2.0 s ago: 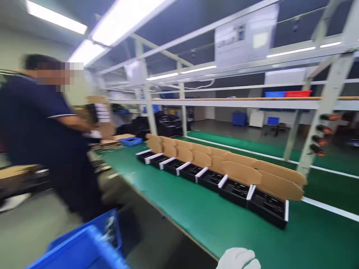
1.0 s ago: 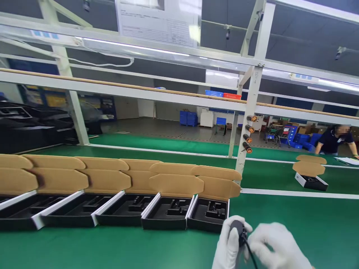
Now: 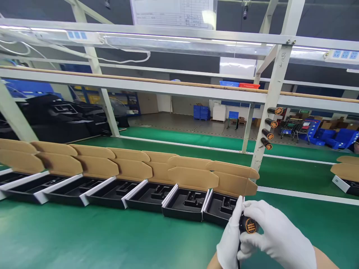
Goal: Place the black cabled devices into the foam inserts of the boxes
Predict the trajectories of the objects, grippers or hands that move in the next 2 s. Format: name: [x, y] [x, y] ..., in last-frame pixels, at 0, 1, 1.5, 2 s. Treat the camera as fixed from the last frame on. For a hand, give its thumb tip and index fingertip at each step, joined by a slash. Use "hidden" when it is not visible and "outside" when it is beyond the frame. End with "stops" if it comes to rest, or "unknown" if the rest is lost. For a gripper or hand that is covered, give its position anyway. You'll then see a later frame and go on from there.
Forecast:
black cabled device: [245, 224] [254, 212] [238, 202] [231, 214]
round black and orange cap: [251, 226] [241, 209] hidden hidden
left hand: [240, 196]/[252, 204] [229, 253]/[245, 266] unknown
right hand: [250, 238]/[240, 225] [253, 222]/[251, 199] [242, 206]/[240, 202] [229, 227]/[221, 211]

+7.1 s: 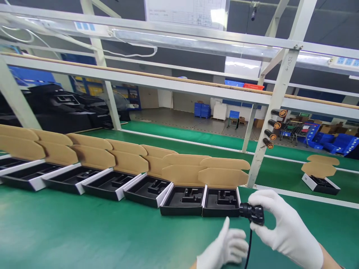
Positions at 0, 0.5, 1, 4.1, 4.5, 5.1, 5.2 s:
black cabled device: [254, 214] [238, 187] [215, 200] hidden hidden hidden hidden
black cabled device: hidden hidden hidden hidden outside [240, 200] [238, 198]
round black and orange cap: [241, 211] [232, 187] hidden hidden hidden hidden hidden
right hand: [259, 218]/[249, 202] [240, 191]/[237, 184] [218, 211]/[212, 185] outside outside [268, 147]/[274, 145] [267, 146]/[270, 143]

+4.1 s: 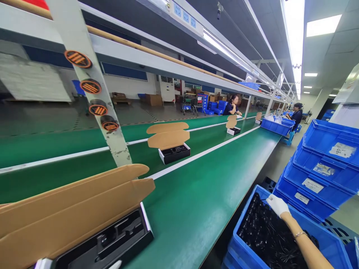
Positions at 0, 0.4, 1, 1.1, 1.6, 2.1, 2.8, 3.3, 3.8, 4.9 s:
black cabled device: hidden [226, 198] outside outside outside outside outside [125, 228] outside [110, 254]
round black and orange cap: hidden hidden [109, 130] [112, 129] [43, 263] outside outside hidden hidden hidden
right hand: [269, 199]/[269, 203] [245, 187]/[249, 193] [103, 133]/[119, 126] [104, 130]/[115, 125] [36, 256]/[30, 247] outside outside [134, 222]/[125, 219] outside [120, 252]/[136, 232]

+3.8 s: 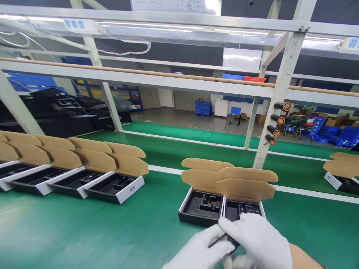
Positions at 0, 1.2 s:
black cabled device: [233, 238] [246, 222]
left hand: [231, 249]/[233, 251] [246, 237]/[242, 226]
right hand: [229, 261]/[221, 222] [250, 226]/[257, 221]

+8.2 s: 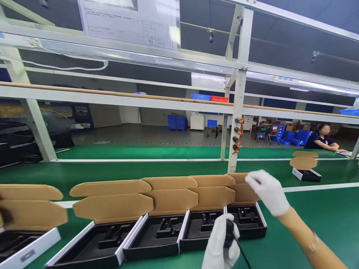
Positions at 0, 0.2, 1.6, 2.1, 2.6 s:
black cabled device: [228, 232] [218, 221] [239, 230] [254, 204] [244, 223]
round black and orange cap: [238, 151] [237, 151] [221, 231] hidden hidden
left hand: [226, 219]/[234, 219] [216, 208]/[219, 213] [223, 248]/outside unknown
right hand: [247, 180]/[248, 185] [235, 152]/[240, 149] [245, 236]/[235, 220] [259, 208]/[254, 201] [245, 243]/[233, 210]

